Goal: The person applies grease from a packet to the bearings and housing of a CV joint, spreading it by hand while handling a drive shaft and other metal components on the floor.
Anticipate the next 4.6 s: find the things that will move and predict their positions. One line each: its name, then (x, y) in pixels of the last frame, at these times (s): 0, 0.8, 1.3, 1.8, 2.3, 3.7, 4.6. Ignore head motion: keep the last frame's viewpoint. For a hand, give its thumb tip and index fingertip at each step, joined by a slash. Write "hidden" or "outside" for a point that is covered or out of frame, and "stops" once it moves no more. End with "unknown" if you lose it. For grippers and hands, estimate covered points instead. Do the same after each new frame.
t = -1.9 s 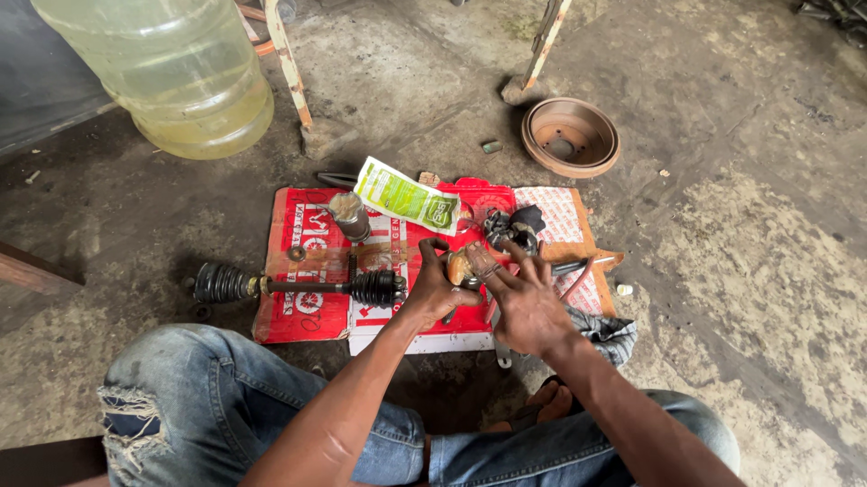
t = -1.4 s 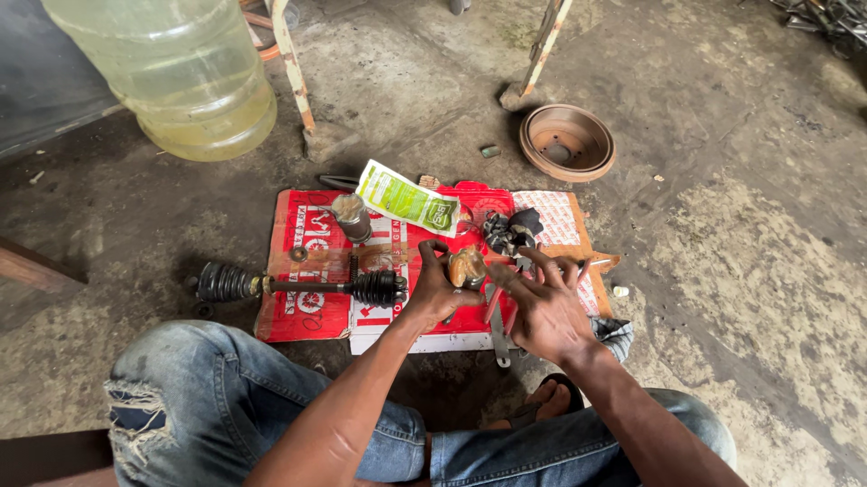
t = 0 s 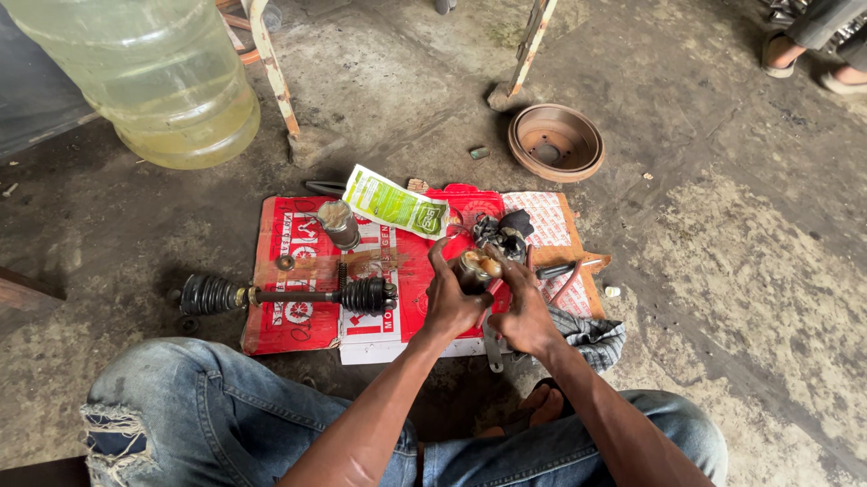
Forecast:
metal CV joint housing with stub shaft: (475, 271) (478, 273) (471, 271) (460, 264) (377, 227) (402, 219) (442, 254)
left hand: (494, 294)/(446, 239) (496, 296)/(455, 242) (488, 297)/(445, 240) (481, 289)/(438, 236) (398, 253)/(351, 191) (425, 244)/(372, 168) (464, 283)/(423, 208)
right hand: (492, 323)/(494, 250) (496, 312)/(478, 249) (523, 305)/(500, 250) (521, 306)/(498, 260) (465, 265)/(471, 222) (478, 238)/(492, 187) (448, 246)/(464, 190)

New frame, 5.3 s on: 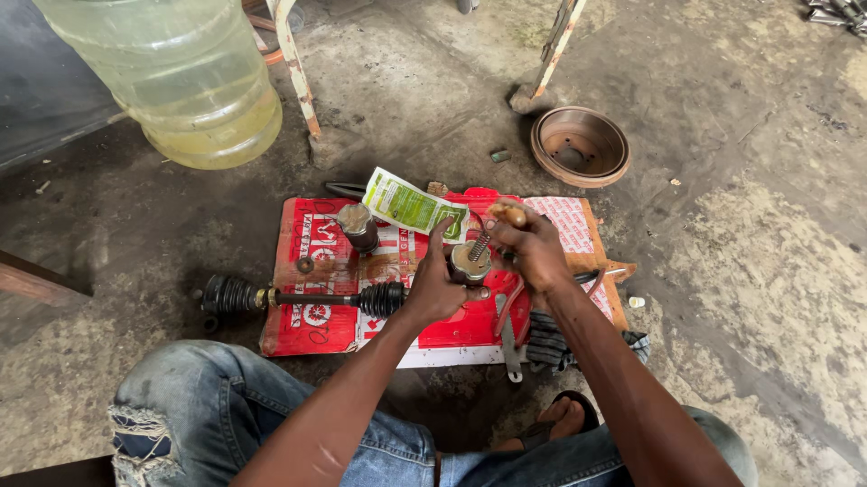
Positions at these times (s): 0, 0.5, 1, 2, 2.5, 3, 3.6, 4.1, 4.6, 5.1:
left hand: (488, 292)/(448, 216) (488, 289)/(447, 215) (490, 292)/(451, 217) (491, 294)/(457, 220) (492, 297)/(461, 223) (492, 302)/(465, 223) (496, 304)/(464, 223) (491, 296)/(456, 225) stops
right hand: (491, 228)/(496, 206) (478, 241)/(487, 220) (473, 250)/(487, 224) (482, 254)/(489, 227) (486, 260)/(494, 229) (483, 260)/(490, 228) (487, 260)/(505, 220) (498, 235)/(521, 192) (484, 261)/(492, 231) (494, 262)/(519, 213)

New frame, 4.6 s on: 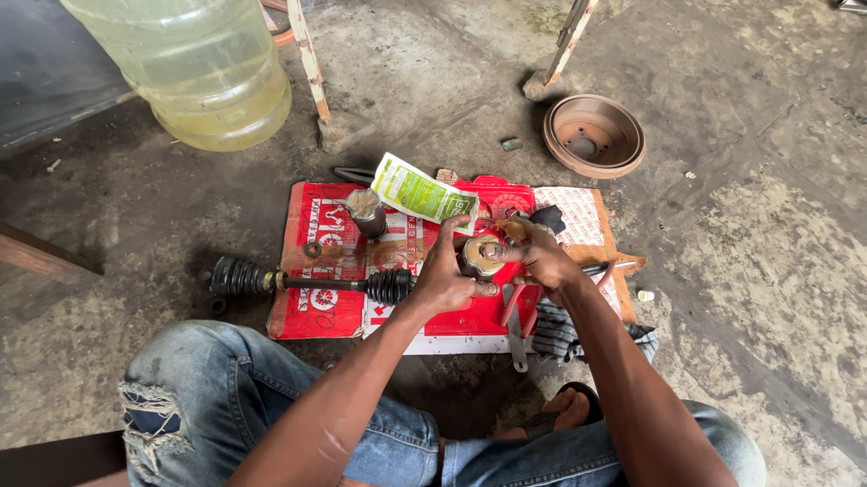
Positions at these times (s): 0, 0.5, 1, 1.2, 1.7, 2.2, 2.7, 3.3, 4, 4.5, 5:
metal CV joint housing with stub shaft: (482, 256) (480, 254) (477, 256) (479, 254) (467, 250) (471, 242) (481, 250) (474, 251) (478, 247) stops
left hand: (497, 290)/(468, 218) (495, 287)/(466, 215) (493, 287)/(459, 219) (491, 286)/(460, 219) (487, 279)/(449, 210) (492, 275)/(450, 209) (495, 284)/(456, 210) (491, 283)/(457, 213) (495, 283)/(460, 210) stops
right hand: (493, 253)/(501, 222) (503, 253)/(530, 204) (485, 248)/(514, 228) (493, 255)/(520, 232) (502, 295)/(474, 211) (513, 308)/(478, 247) (530, 293)/(499, 247) (511, 313)/(479, 244) (515, 310)/(487, 243) (547, 295)/(519, 226) (514, 289)/(494, 240)

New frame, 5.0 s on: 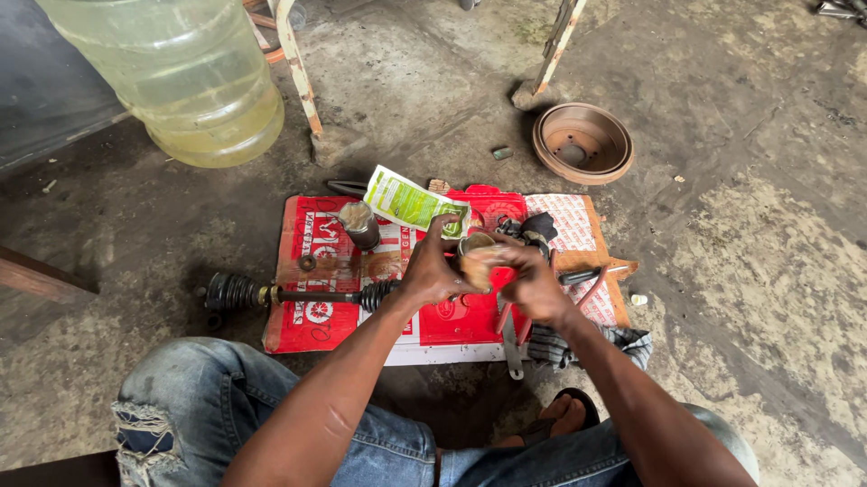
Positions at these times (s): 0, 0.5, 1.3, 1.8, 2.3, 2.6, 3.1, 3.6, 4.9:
right hand: (507, 296)/(486, 248) (515, 308)/(479, 239) (509, 308)/(474, 232) (507, 304)/(471, 235) (519, 300)/(492, 225) (507, 295)/(477, 227) (492, 288)/(479, 243) (514, 284)/(500, 226) (508, 287)/(482, 230)

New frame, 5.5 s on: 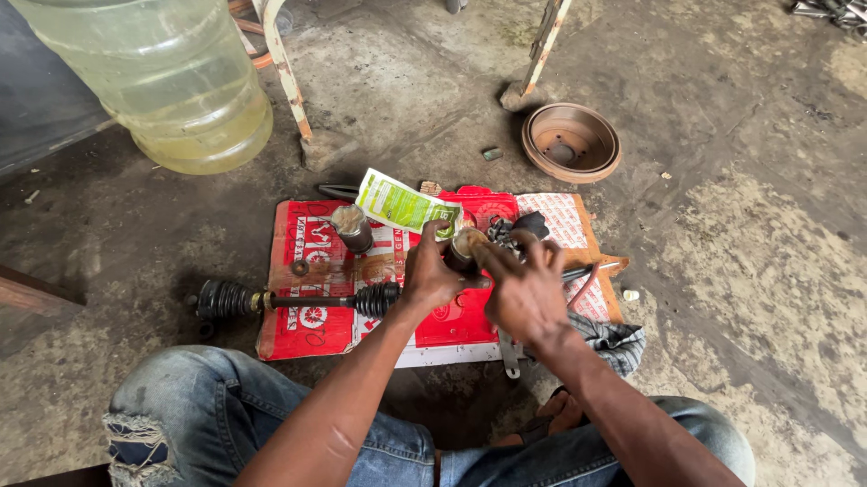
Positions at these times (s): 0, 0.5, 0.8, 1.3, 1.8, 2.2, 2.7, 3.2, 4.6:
metal CV joint housing with stub shaft: (463, 250) (473, 247) (476, 247) (480, 252) (487, 249) (482, 245) (480, 245) (469, 237) (467, 282)
left hand: (494, 283)/(451, 224) (492, 272)/(450, 221) (493, 273)/(447, 224) (491, 264)/(463, 220) (500, 271)/(465, 222) (502, 268)/(460, 221) (499, 269)/(458, 221) (491, 259)/(445, 213) (478, 302)/(444, 243)
right hand: (506, 285)/(481, 237) (508, 289)/(483, 241) (517, 284)/(493, 251) (508, 271)/(494, 225) (512, 260)/(509, 227) (541, 282)/(514, 250) (524, 276)/(505, 237) (563, 234)/(549, 215) (677, 200)/(592, 213)

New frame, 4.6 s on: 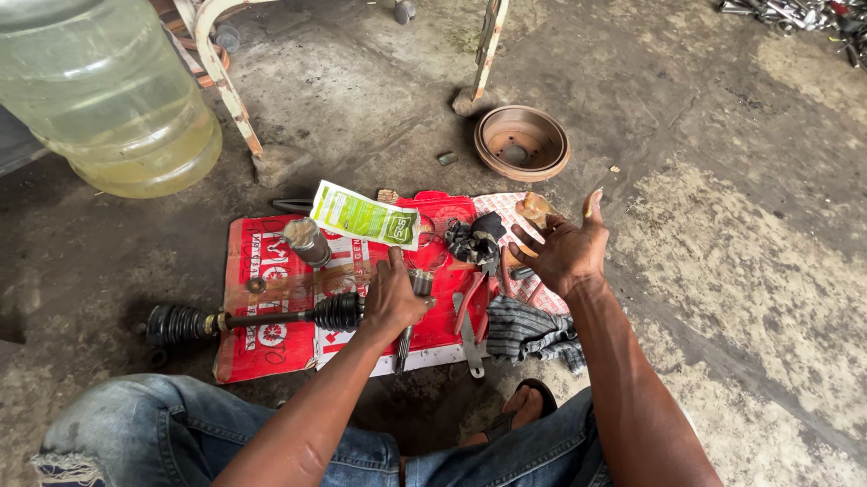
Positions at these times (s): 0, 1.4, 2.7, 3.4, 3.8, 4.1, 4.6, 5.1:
black and white crumpled rag: (474, 239) (470, 222) (500, 257) (470, 270) (475, 244) (469, 241) (467, 246) (404, 221)
left hand: (432, 305)/(394, 250) (455, 247)/(428, 231) (521, 328)/(514, 265) (443, 233)/(471, 243) (444, 217)/(467, 211) (433, 214)/(466, 200) (431, 202)/(460, 223) (413, 180)/(423, 220)
right hand: (605, 190)/(533, 209) (512, 185)/(485, 197) (541, 192)/(530, 215) (583, 187)/(537, 186) (519, 202)/(532, 200) (491, 207)/(517, 188) (492, 250)/(511, 176) (476, 254)/(534, 164)

